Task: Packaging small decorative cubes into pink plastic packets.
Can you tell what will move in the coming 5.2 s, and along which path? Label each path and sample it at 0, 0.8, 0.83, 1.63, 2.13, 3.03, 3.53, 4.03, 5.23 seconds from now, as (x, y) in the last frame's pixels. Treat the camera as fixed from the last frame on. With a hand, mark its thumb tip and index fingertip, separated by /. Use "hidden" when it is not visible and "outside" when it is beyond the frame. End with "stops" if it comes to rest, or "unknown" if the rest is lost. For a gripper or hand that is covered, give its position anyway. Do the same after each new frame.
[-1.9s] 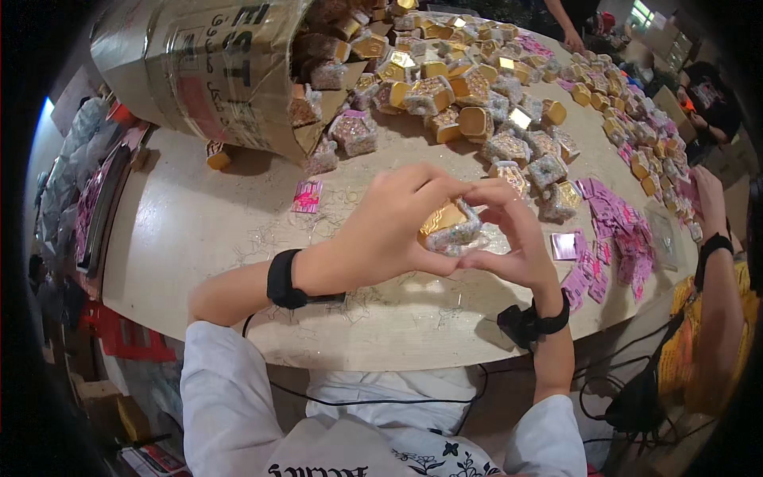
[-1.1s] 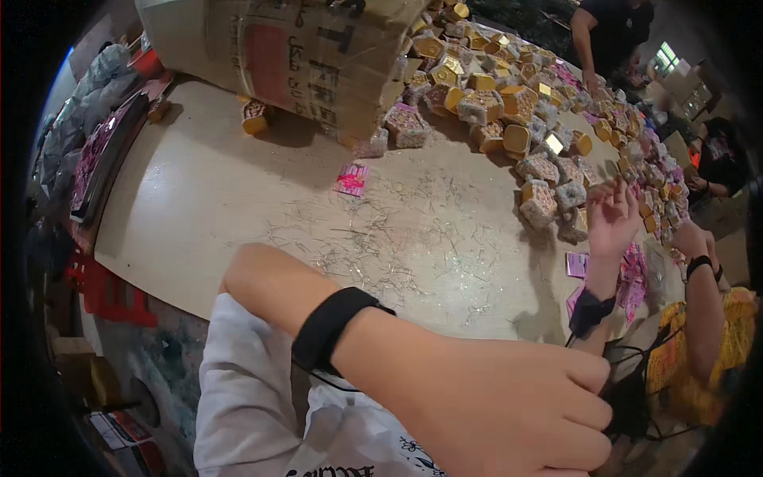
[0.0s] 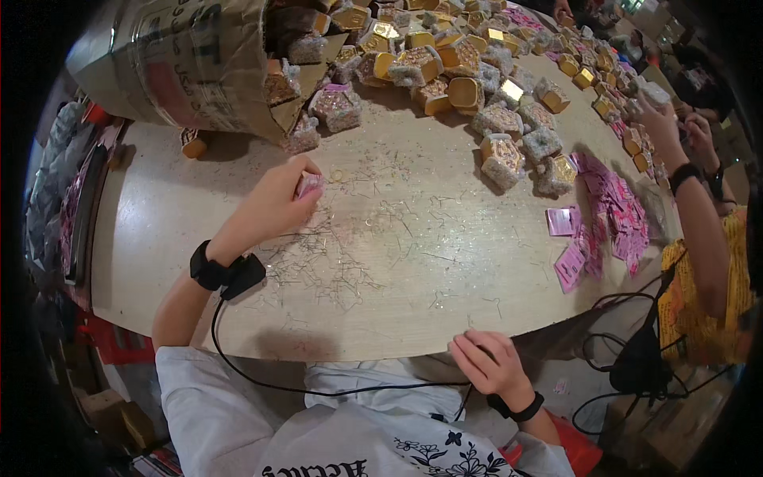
pink striped card tag: (309, 185) (407, 200) (408, 197) (418, 173) (419, 174) (453, 238) (479, 217) (474, 236) hidden
left hand: (319, 193)/(311, 173) (408, 190)/(407, 198) (412, 184)/(412, 194) (415, 153)/(417, 156) (414, 152)/(425, 161) (442, 244)/(439, 239) (453, 244)/(461, 234) (473, 224)/(474, 209) (444, 215)/(466, 197)
right hand: (460, 352)/(458, 338) (483, 217)/(480, 208) (472, 198)/(472, 186) (467, 193)/(480, 179) (458, 196)/(465, 160) (493, 160)/(495, 150) (486, 171)/(498, 180) (490, 172)/(499, 188) (466, 207)/(460, 223)

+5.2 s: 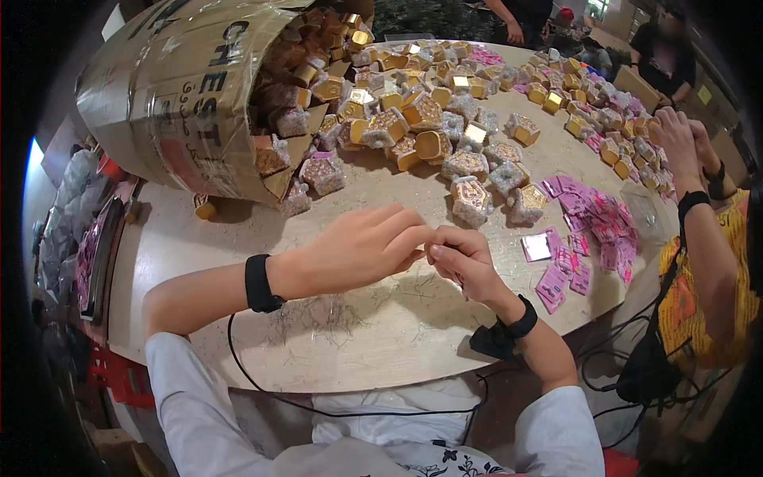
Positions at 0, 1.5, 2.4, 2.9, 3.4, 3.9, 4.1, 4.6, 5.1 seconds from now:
pink striped card tag: hidden (470, 258) (489, 234) hidden hidden hidden hidden hidden (457, 312)
gold gingerbread house ornament: (471, 200) (471, 200) (450, 223) (405, 226) (400, 228) (391, 235) (390, 240) (374, 238) (383, 274)
left hand: (412, 255)/(428, 238) (433, 217)/(431, 199) (447, 240)/(452, 198) (422, 249)/(396, 206) (418, 253)/(392, 206) (407, 252)/(391, 207) (402, 256)/(393, 212) (389, 260)/(376, 215) (399, 302)/(390, 248)
right hand: (433, 246)/(431, 262) (444, 209)/(442, 218) (489, 182)/(490, 186) (449, 243)/(452, 237) (446, 253)/(445, 242) (441, 260)/(442, 252) (436, 268)/(440, 258) (428, 270)/(422, 255) (429, 309)/(437, 295)

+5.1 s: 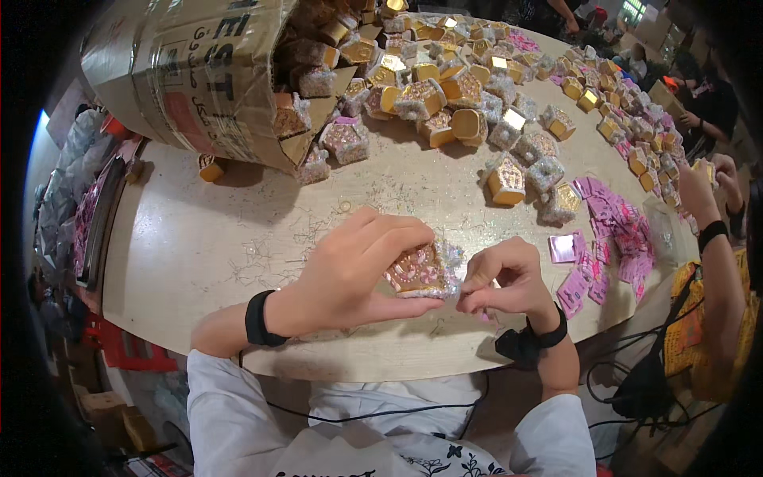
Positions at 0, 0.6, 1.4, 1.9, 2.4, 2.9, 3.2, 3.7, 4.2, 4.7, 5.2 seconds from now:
pink striped card tag: (486, 312) (451, 324) (556, 215) hidden hidden hidden hidden hidden hidden hidden hidden
gold gingerbread house ornament: (423, 270) (441, 275) (591, 140) hidden hidden hidden hidden hidden hidden hidden hidden
bunch of pink card tags: (579, 274) (579, 274) (579, 274) (579, 274) (579, 274) (580, 273) (578, 245) stops
left hand: (429, 297)/(428, 239) (437, 309)/(449, 244) (335, 340)/(337, 315) (318, 344)/(322, 335) (323, 334)/(322, 329) (328, 336)/(325, 334) (325, 333)/(323, 329) stops
right hand: (458, 306)/(467, 292) (466, 317)/(479, 293) (601, 208)/(539, 167) (486, 310)/(471, 286) (555, 289)/(566, 271) (554, 287)/(578, 265) (559, 260)/(605, 235) (568, 257)/(596, 236) (570, 257)/(599, 235) stops

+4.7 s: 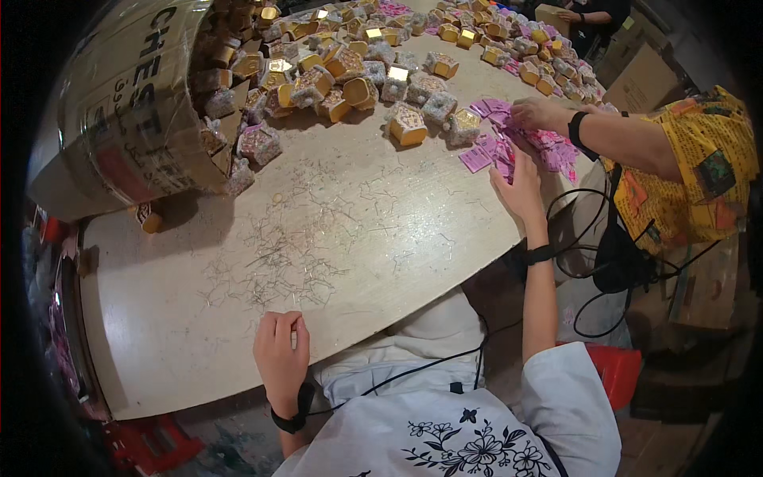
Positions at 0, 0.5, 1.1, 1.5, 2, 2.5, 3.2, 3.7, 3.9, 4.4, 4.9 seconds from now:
bunch of pink card tags: (492, 155) (491, 154) (490, 152) (462, 206) (355, 201) (363, 193) stops
pile of silver strings: (284, 256) (284, 256) (284, 256) (284, 256) (284, 256) (284, 256) (283, 274) (295, 272) (302, 269) (304, 274) (294, 278)
right hand: (494, 170)/(514, 142) (496, 169)/(511, 146) (496, 168)/(512, 140) (476, 232)/(475, 198) (380, 211)/(353, 188) (399, 206)/(380, 176) (389, 317)/(372, 265) (456, 212)/(449, 202) (455, 215)/(448, 207) (451, 213)/(443, 205) (449, 212)/(443, 206)

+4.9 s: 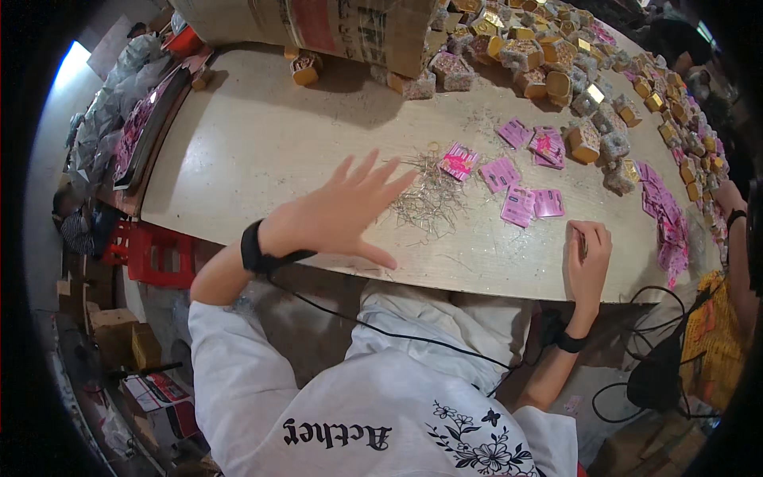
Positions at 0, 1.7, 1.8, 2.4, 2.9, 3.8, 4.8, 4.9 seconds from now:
pile of silver strings: (427, 197) (431, 195) (431, 195) (436, 190) (445, 197) stops
left hand: (392, 260)/(411, 176) (424, 255)/(412, 196) (424, 254)/(415, 198) (428, 244)/(426, 234) (425, 237)/(422, 224) (407, 225)/(409, 217) (389, 222)/(386, 219) (397, 224)/(396, 223)
right hand: (576, 235)/(575, 227) (581, 231)/(579, 223) (581, 230)/(579, 223) (460, 247)/(468, 216) (465, 231)/(466, 222) (446, 237)/(458, 232) (428, 245)/(434, 237) (435, 246)/(440, 235)

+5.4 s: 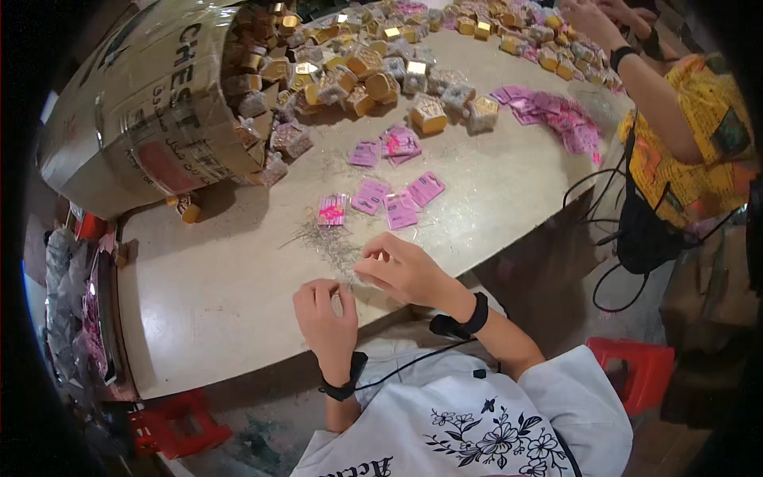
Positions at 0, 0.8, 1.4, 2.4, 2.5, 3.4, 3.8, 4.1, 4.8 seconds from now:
pink card tag: (426, 188) (426, 188) (426, 188) (419, 192) (411, 198) hidden hidden hidden hidden
left hand: (336, 289)/(333, 287) (341, 293)/(335, 289) (351, 293)/(341, 285) (353, 307)/(346, 296) (353, 309)/(346, 296) (432, 327)/(430, 290) (417, 315)/(432, 290) (418, 317)/(429, 294) (418, 308)/(415, 320)
right hand: (368, 279)/(357, 267) (498, 233)/(492, 228) (447, 200)/(445, 193) (435, 196)/(431, 191) (425, 207)/(421, 201) (437, 313)/(431, 311) (440, 305)/(440, 302) (440, 305)/(438, 302) (435, 318)/(435, 301)

